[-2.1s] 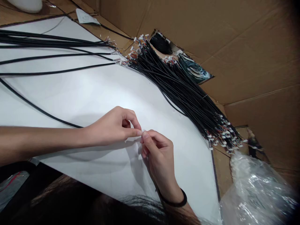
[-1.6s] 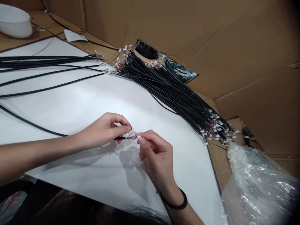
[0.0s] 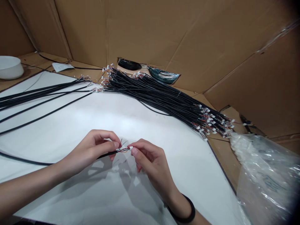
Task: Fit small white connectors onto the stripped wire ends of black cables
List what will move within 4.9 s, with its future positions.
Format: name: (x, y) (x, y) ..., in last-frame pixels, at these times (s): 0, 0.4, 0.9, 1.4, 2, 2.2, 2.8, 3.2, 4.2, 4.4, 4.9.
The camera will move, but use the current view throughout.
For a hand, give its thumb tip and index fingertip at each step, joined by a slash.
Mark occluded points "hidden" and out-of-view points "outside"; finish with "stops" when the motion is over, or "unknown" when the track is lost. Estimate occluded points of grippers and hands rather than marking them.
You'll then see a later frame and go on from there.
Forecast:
small white connector: (131, 148) (131, 149) (131, 149) (130, 150) (130, 151) (130, 151) (129, 154) (128, 156) (128, 155) (128, 155) (129, 153)
left hand: (121, 143)/(120, 151) (120, 142)/(118, 153) (120, 143)/(119, 151) (123, 143)/(119, 152) (123, 145)/(120, 155) (124, 148)/(120, 156) (125, 153)/(115, 158) (124, 154)/(115, 158) (123, 154)/(114, 160) (124, 153)/(116, 159) (119, 154)/(119, 158)
right hand: (131, 148)/(126, 151) (131, 147)/(127, 152) (131, 147)/(130, 156) (131, 146)/(131, 158) (130, 147)/(130, 157) (130, 146)/(131, 157) (129, 149)/(129, 160) (130, 152)/(129, 162) (129, 151)/(130, 163) stops

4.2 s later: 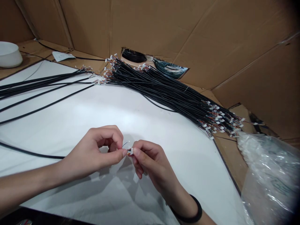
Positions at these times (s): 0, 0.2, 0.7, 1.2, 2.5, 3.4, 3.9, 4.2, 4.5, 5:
black cable with stripped wire ends: (43, 156) (43, 156) (43, 154) (43, 155) (40, 154) (42, 153) (36, 151) stops
left hand: (126, 149)/(117, 155) (127, 149)/(119, 155) (122, 149)/(122, 154) (124, 148)/(124, 154) (121, 147)/(122, 154) (121, 144)/(122, 151) (123, 146)/(125, 151) (123, 145)/(125, 152) (123, 148)/(125, 155) (123, 152)/(127, 153)
right hand: (133, 147)/(133, 160) (133, 147)/(134, 160) (133, 146)/(135, 158) (132, 144)/(134, 156) (130, 148)/(129, 158) (128, 147)/(128, 157) (129, 144)/(127, 153) (128, 145)/(127, 155) stops

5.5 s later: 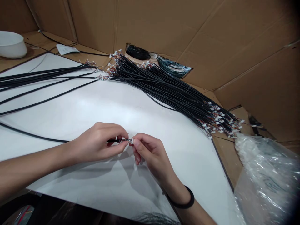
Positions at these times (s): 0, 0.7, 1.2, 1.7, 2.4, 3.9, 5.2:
black cable with stripped wire ends: (45, 138) (43, 142) (43, 143) (42, 144) (43, 145) (32, 142) (47, 145)
left hand: (127, 142)/(127, 142) (127, 143)/(126, 147) (126, 142)/(123, 149) (125, 142)/(121, 149) (121, 143)/(118, 150) (130, 141)/(127, 145) (132, 142)/(127, 150)
right hand: (133, 138)/(131, 147) (131, 140)/(128, 148) (130, 140)/(125, 147) (130, 139)/(125, 146) (127, 138)/(127, 149) (136, 139)/(132, 147) (133, 143)/(131, 153)

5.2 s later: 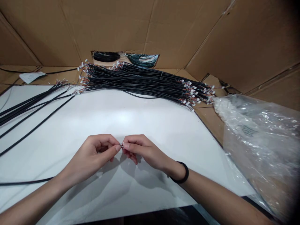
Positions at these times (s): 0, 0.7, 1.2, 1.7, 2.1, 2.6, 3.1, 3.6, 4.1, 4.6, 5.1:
black cable with stripped wire ends: (35, 182) (34, 181) (34, 182) (32, 182) (32, 183) (33, 184) (38, 181) (40, 181) stops
small white connector: (122, 146) (125, 142) (126, 148) (127, 150) (128, 150) (129, 146) (129, 145) (129, 149) stops
left hand: (122, 144)/(121, 153) (120, 139)/(119, 149) (120, 143)/(119, 154) (119, 140)/(119, 152) (119, 137)/(118, 151) (119, 137)/(121, 150) (122, 144)/(117, 152) (122, 146)/(117, 154) (122, 148)/(118, 158) stops
right hand: (123, 145)/(125, 154) (125, 141)/(136, 153) (124, 145)/(138, 158) (126, 150)/(143, 160) (126, 148)/(142, 161) (127, 146)/(145, 152) (128, 146)/(144, 152) (127, 147)/(143, 157) stops

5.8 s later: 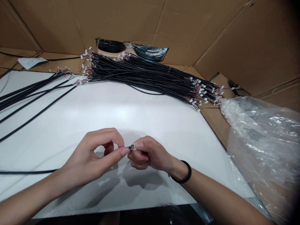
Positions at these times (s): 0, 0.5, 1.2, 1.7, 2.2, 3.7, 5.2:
black cable with stripped wire ends: (38, 172) (37, 172) (37, 174) (37, 178) (35, 181) hidden (153, 67)
small white connector: (135, 147) (134, 147) (131, 145) (129, 145) (128, 147) (256, 31) hidden
left hand: (126, 147)/(123, 156) (127, 147)/(122, 156) (123, 150)/(124, 152) (120, 147)/(124, 151) (118, 146)/(124, 152) (139, 64)/(133, 67) (155, 77)/(150, 76)
right hand: (133, 143)/(150, 155) (133, 143)/(149, 155) (129, 143)/(145, 153) (129, 144)/(144, 155) (127, 146)/(142, 158) (214, 88)/(200, 109) (184, 93)/(186, 119)

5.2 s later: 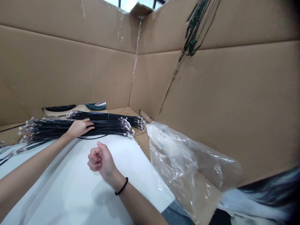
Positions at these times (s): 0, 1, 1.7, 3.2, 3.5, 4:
left hand: (94, 126)/(93, 125) outside outside outside outside outside
right hand: (96, 142)/(98, 159) (98, 141)/(102, 156) (112, 135)/(114, 146) (106, 138)/(109, 149) stops

